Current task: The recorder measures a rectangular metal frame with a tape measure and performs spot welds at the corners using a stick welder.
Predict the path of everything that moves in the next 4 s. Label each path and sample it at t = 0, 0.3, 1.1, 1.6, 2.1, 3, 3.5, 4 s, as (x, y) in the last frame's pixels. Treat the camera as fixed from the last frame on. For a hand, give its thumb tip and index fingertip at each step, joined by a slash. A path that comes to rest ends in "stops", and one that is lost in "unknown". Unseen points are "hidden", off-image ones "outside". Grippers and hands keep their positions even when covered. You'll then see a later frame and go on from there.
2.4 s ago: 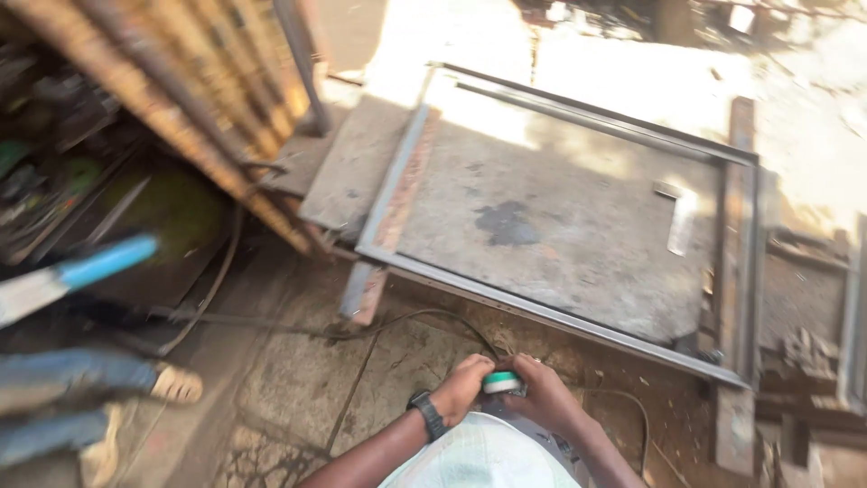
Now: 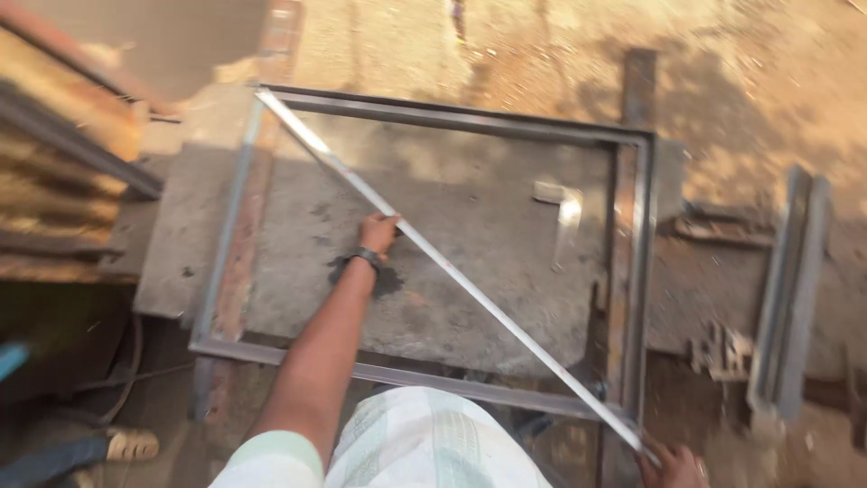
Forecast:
white and green tape measure: (653, 458) (695, 436) (697, 440) (704, 434) (605, 401) (385, 278) (410, 258) (120, 395)
left hand: (398, 216)/(399, 218) (388, 202)/(388, 203) (381, 206)/(381, 206) (386, 209)/(384, 210) (475, 281)/(478, 283) unknown
right hand: (639, 458)/(650, 436) (668, 428)/(678, 415) (675, 437)/(684, 427) (677, 432)/(684, 424) (584, 400)/(591, 377) (514, 192)/(509, 200) (527, 175)/(523, 183) (520, 183)/(520, 186)

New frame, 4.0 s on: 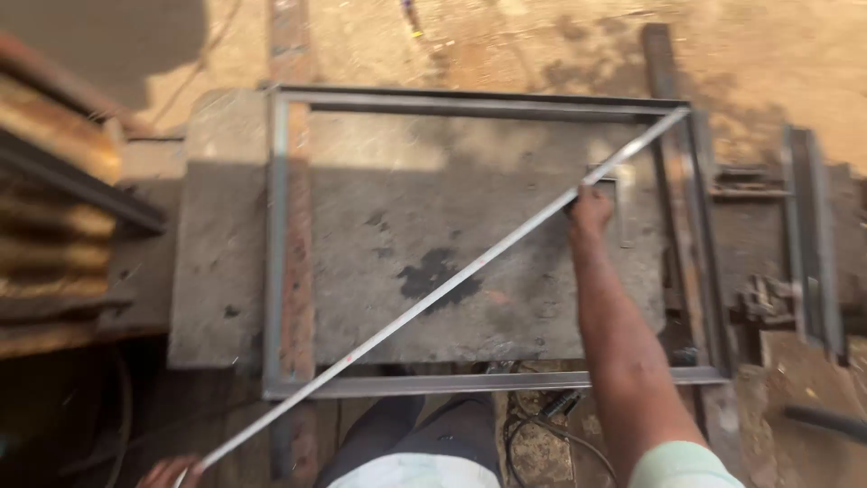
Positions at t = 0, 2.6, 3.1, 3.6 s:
white and green tape measure: (187, 473) (173, 401) (164, 427) (169, 411)
rectangular metal frame: (488, 244) (488, 244) (488, 244) (486, 217)
left hand: (205, 456)/(201, 450) (174, 394)/(176, 395) (173, 419)/(171, 415) (189, 401)/(178, 405)

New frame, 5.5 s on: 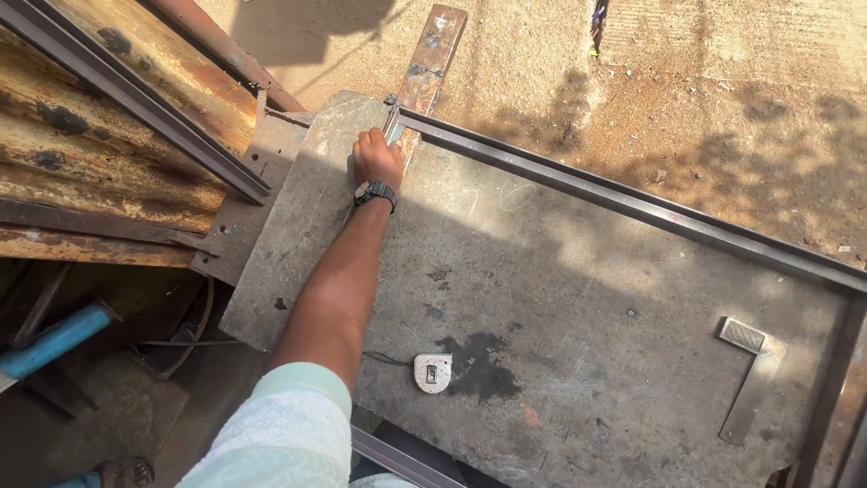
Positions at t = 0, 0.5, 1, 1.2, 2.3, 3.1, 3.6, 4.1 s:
white and green tape measure: (432, 371) (432, 371) (461, 391) (459, 387) (544, 487) (579, 407) outside outside
rectangular metal frame: (583, 332) (575, 352) (550, 344) (576, 385) stops
left hand: (397, 145)/(382, 139) (395, 143)/(383, 130) (486, 413)/(474, 360) (477, 414)/(468, 374) (382, 291)/(365, 288) (530, 325)/(528, 329) (518, 316)/(515, 316) (531, 322)/(525, 319)

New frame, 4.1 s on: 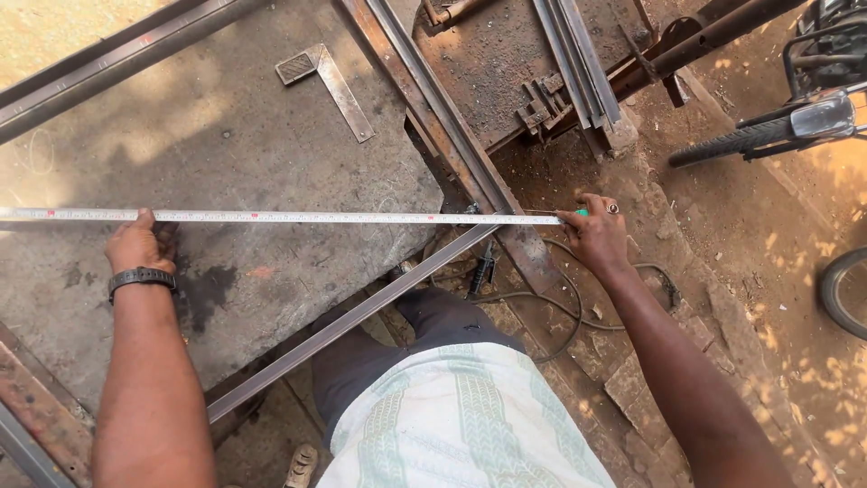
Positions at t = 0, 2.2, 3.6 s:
white and green tape measure: (577, 217) (199, 205) outside
left hand: (144, 208)/(146, 211) (94, 352)/(112, 338) (151, 364)/(171, 353)

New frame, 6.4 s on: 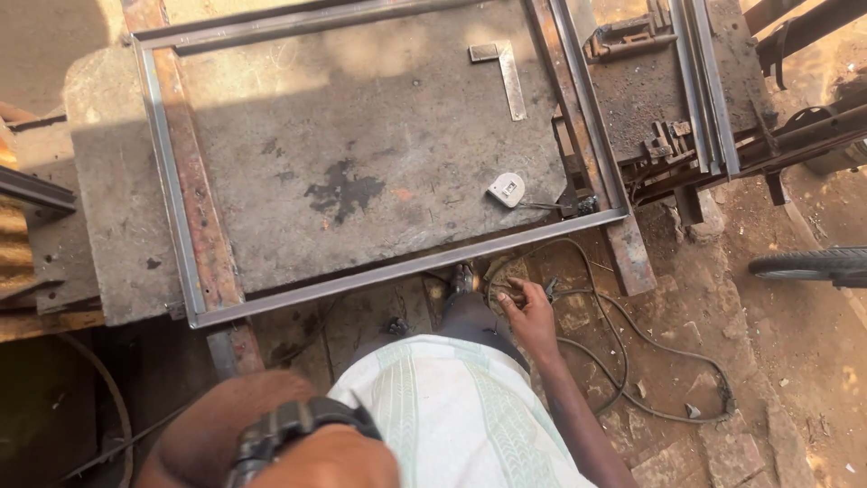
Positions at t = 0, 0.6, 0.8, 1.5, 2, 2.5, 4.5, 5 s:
rectangular metal frame: (379, 149) (365, 144) (369, 146) (368, 145) (366, 140) (327, 180) stops
welding electrode holder with cable: hidden (535, 287) (535, 287) (535, 287) (535, 287) (535, 287) hidden (646, 430)
left hand: (380, 478)/(350, 413) (170, 101)/(124, 93) (154, 101)/(118, 99) (149, 107)/(131, 104) (144, 104)/(131, 97) (399, 240)/(399, 201) unknown
right hand: (501, 296)/(510, 278) (570, 220)/(571, 233) (580, 235)/(574, 246) (569, 248)/(568, 254) (568, 242)/(565, 249) (514, 332)/(530, 326) unknown

